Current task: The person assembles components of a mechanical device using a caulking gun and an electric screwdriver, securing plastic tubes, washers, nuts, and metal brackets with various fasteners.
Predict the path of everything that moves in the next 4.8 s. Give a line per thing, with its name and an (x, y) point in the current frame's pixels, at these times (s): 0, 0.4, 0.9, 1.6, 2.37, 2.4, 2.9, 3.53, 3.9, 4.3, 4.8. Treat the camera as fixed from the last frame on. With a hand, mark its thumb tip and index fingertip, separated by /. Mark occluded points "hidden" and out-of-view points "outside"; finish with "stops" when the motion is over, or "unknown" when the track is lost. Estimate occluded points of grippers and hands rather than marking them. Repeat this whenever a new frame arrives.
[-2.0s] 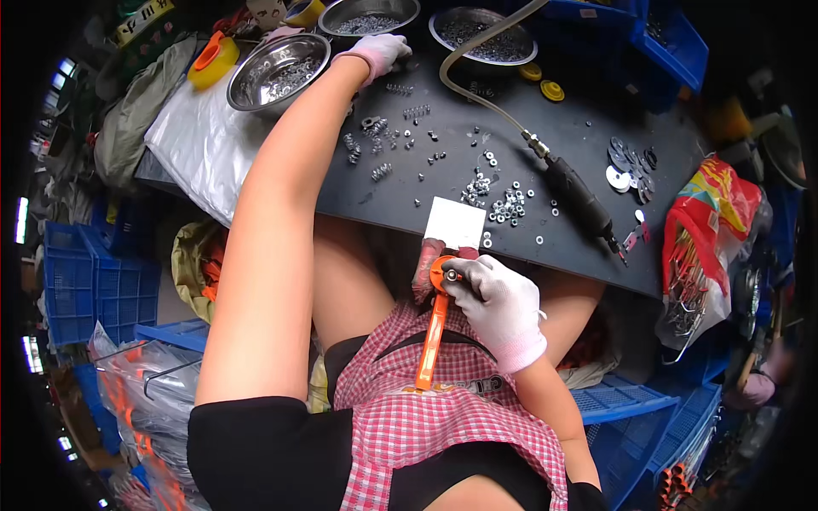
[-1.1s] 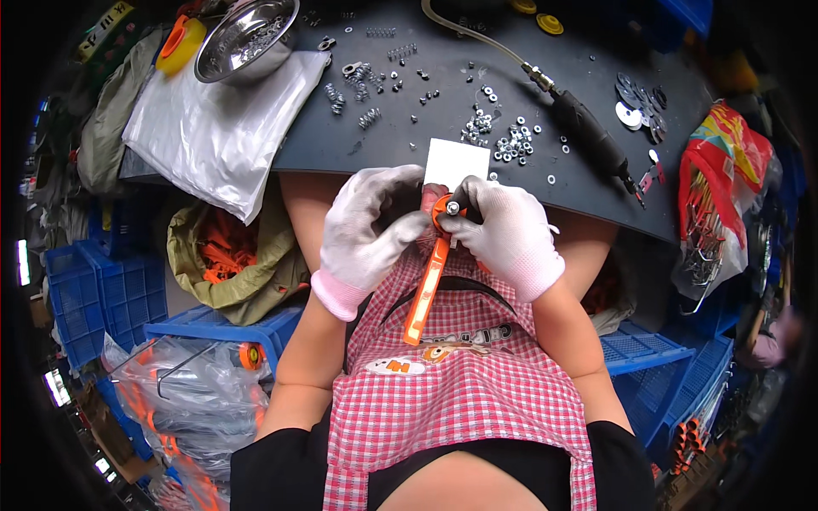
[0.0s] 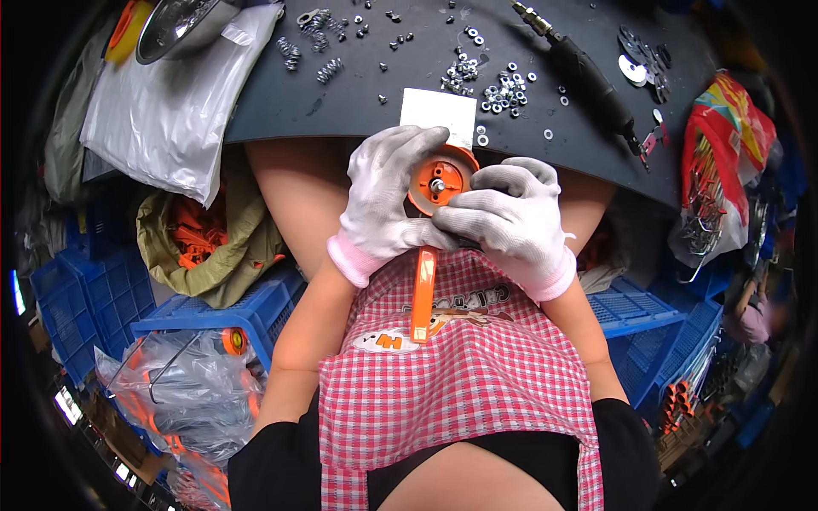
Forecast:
orange caulking gun body with steel rod: (429, 253) (436, 252) (433, 280) (420, 238) (420, 238) (420, 238) (420, 238) (443, 264) (437, 256) (438, 261) (440, 263)
orange plastic ring cup: (442, 181) (430, 183) (427, 209) (342, 211) (358, 202) (358, 200) (434, 189) (426, 196) (431, 189) (436, 192) (436, 193)
black plastic ring: hidden hidden (673, 35) (428, 191) (434, 193) (435, 191) (431, 189) (422, 196) (429, 189) hidden hidden
metal disc with holes: hidden hidden hidden hidden hidden hidden hidden hidden (529, 62) (433, 194) (432, 196)
left hand: (463, 251)/(438, 137) (453, 243)/(403, 144) (451, 276)/(396, 157) (382, 260)/(283, 171) (390, 266)/(299, 153) (391, 264)/(300, 152) (449, 229)/(434, 148) (456, 219)/(408, 156) (465, 221)/(420, 148) (466, 223)/(427, 149) (471, 238)/(424, 151)
right hand: (461, 230)/(448, 219) (665, 52)/(667, 50) (675, 37)/(683, 40) (445, 191)/(437, 132) (437, 220)/(421, 159) (438, 219)/(422, 160) (528, 225)/(536, 168) (615, 38)/(622, 35) (553, 80)/(552, 63) (476, 179)/(471, 107) (574, 96)/(587, 55)

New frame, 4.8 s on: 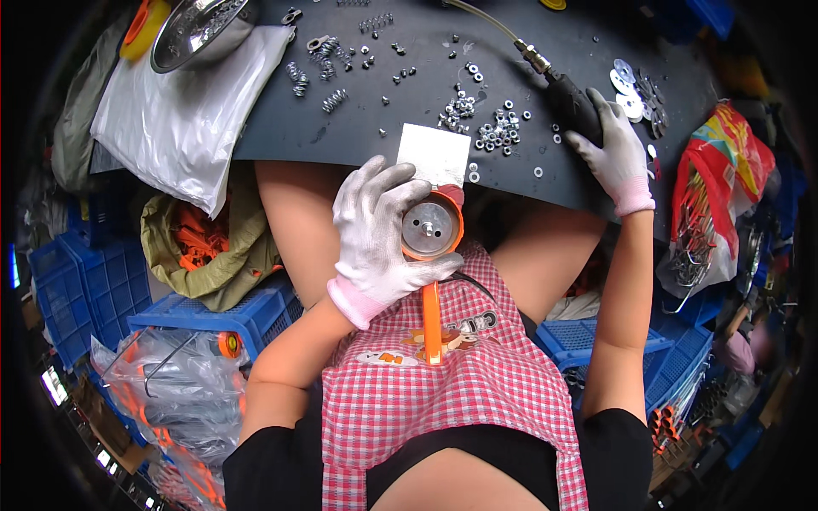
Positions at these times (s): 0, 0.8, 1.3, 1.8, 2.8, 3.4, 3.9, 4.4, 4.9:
orange caulking gun body with steel rod: (429, 291) (431, 271) (431, 271) (431, 271) (431, 271) (432, 342) (434, 351) (437, 343) (425, 339)
metal disc with holes: (427, 227) (428, 228) (428, 228) (428, 228) (428, 228) (434, 224) (441, 226) (445, 218) (438, 214)
black power screwdriver: (579, 112) (691, 192) (678, 243) (668, 248) (670, 258) (623, 227) (603, 242) (539, 246) (535, 220)
small metal screw: hidden hidden (468, 159) (470, 152) (479, 176) (458, 198) (451, 215) (397, 223) hidden
left hand: (461, 267)/(423, 185) (459, 102)/(462, 101) (437, 136)/(465, 130) (433, 131)/(458, 125) (459, 298)/(387, 157) (455, 318)/(450, 236) (440, 297)/(454, 231) (447, 285)/(449, 237) (445, 248)/(440, 221)
right hand: (574, 132)/(592, 91) (751, 247)/(757, 178) (745, 306)/(751, 240) (742, 344)/(762, 260) (679, 215)/(723, 235) (705, 280)/(703, 197) (674, 307)/(662, 217) (581, 327)/(592, 175) (459, 258)/(492, 96)

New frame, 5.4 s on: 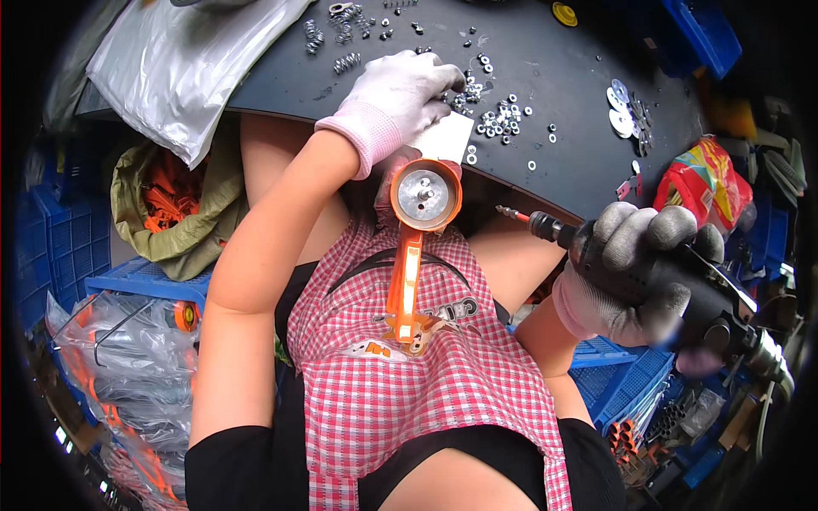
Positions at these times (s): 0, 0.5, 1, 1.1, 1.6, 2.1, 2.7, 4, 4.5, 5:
orange caulking gun body with steel rod: (412, 245) (412, 245) (412, 245) (412, 245) (412, 245) (410, 275) (415, 266) (415, 243) stops
black power screwdriver: (658, 275) (687, 283) (659, 257) (656, 258) (632, 261) (578, 259) (316, 306) (584, 104) (590, 115) (592, 114)
small metal screw: hidden hidden (460, 148) (459, 150) (447, 178) (426, 212) hidden hidden hidden hidden
left hand: (435, 94)/(443, 76) (431, 85)/(437, 70) (444, 147)/(450, 124) (438, 149)/(445, 127) (423, 174)/(432, 155) (436, 241)/(431, 145) (459, 218)/(436, 131) outside outside (331, 6)/outside
right hand: (678, 312)/(724, 229) (725, 352)/(742, 281) (723, 333)/(732, 257) (721, 334)/(732, 260) (715, 342)/(717, 250) (641, 290)/(659, 211) (473, 206)/(519, 75) (573, 121)/(597, 97) (562, 120)/(589, 99) (570, 121)/(595, 101)

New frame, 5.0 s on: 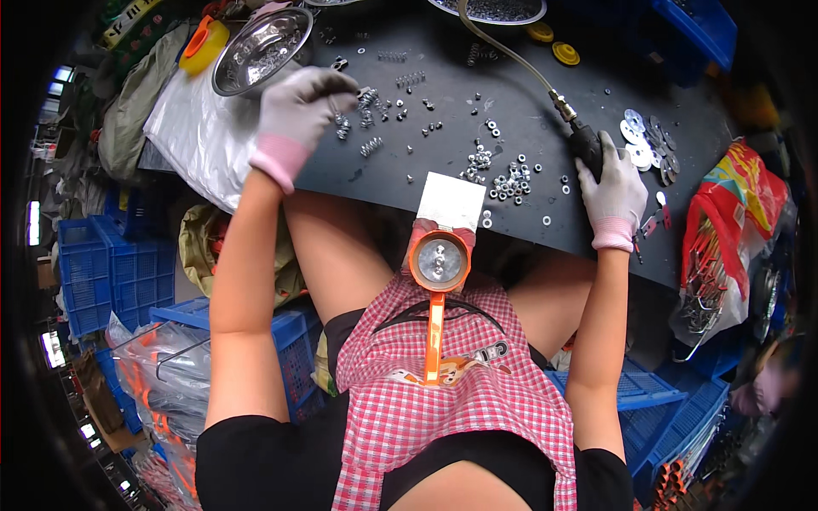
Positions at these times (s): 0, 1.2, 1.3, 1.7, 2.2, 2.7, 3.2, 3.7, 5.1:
yellow plastic plunger cap: (565, 54) (608, 64) (617, 88) (561, 183) (541, 182) (542, 196) (459, 259) (507, 240) (503, 264)
left hand: (343, 98)/(344, 85) (399, 197)/(397, 161) (399, 203)/(392, 159) (379, 206)/(374, 177) (398, 212)/(398, 199) (436, 259)/(433, 247) (413, 302)/(405, 240) (422, 267)/(426, 248) (406, 253)/(410, 237)
right hand: (583, 162)/(604, 136) (602, 69)/(616, 59) (612, 98)/(624, 83) (556, 195)/(575, 171) (536, 195)/(555, 170) (537, 209)/(557, 181) (467, 291)/(480, 227) (508, 264)/(527, 215) (494, 285)/(509, 244)

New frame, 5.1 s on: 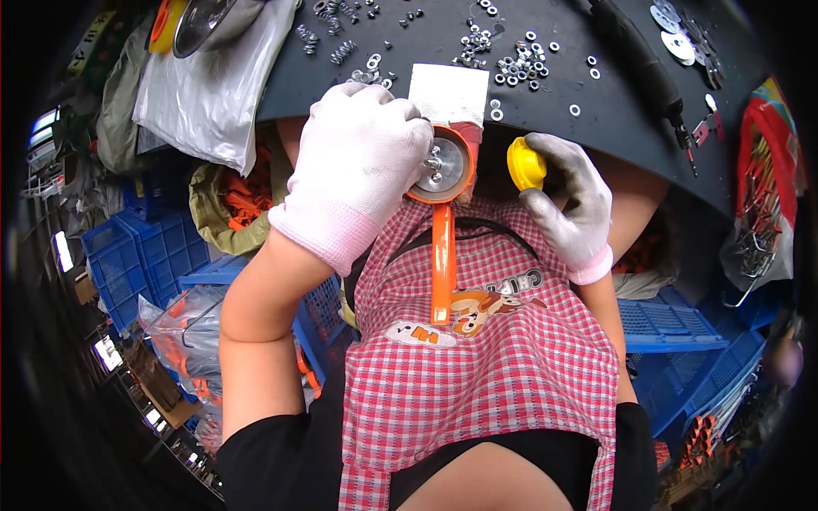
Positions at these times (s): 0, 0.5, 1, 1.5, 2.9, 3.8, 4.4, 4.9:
yellow plastic plunger cap: (525, 164) (522, 170) (520, 176) (522, 181) (428, 161) outside outside (429, 168)
left hand: (403, 161)/(405, 141) (407, 161)/(408, 142) (403, 166)/(410, 148) (399, 167)/(411, 136) (452, 221)/(425, 125) (367, 88)/(352, 72) (389, 9)/outside (457, 202)/(450, 126)

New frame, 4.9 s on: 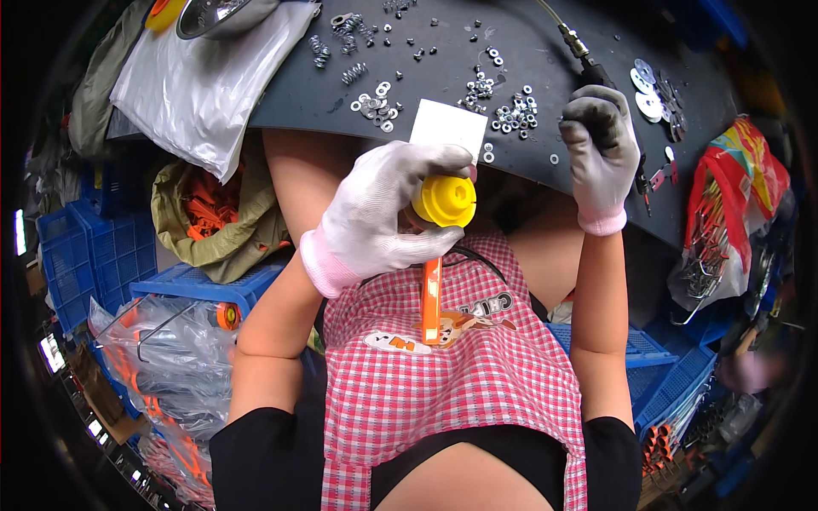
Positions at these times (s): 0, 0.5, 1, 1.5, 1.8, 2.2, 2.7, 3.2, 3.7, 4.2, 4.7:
orange caulking gun body with steel rod: (432, 271) (431, 263) (431, 272) (428, 277) (433, 278) (430, 267) (434, 267) (448, 312) (657, 416) (791, 338) (750, 385)
orange plastic ring cup: (427, 205) (424, 215) (425, 213) (433, 211) (432, 212) (440, 197) (439, 196) (479, 277) (690, 406) hidden (764, 378)
yellow plastic plunger cap: (446, 199) (430, 201) (434, 197) (434, 195) (440, 196) (441, 197) (440, 197) (482, 296) hidden hidden hidden
left hand: (453, 230)/(461, 162) (438, 229)/(445, 160) (457, 231)/(440, 148) (468, 221)/(435, 148) (465, 226)/(436, 143) (467, 227)/(414, 134) (474, 224)/(417, 132) (343, 214)/(338, 148) (301, 165)/(321, 185) (393, 263)/(421, 308) (383, 382)/(388, 351)
right hand: (558, 120)/(566, 112) (463, 206)/(461, 190) (451, 206)/(452, 182) (452, 221)/(462, 204) (451, 211)/(460, 187) (489, 222)/(489, 150) (465, 213)/(435, 150) (471, 277)/(482, 255) (701, 408)/(714, 382) (729, 295)/(762, 306) (726, 365)/(747, 361)

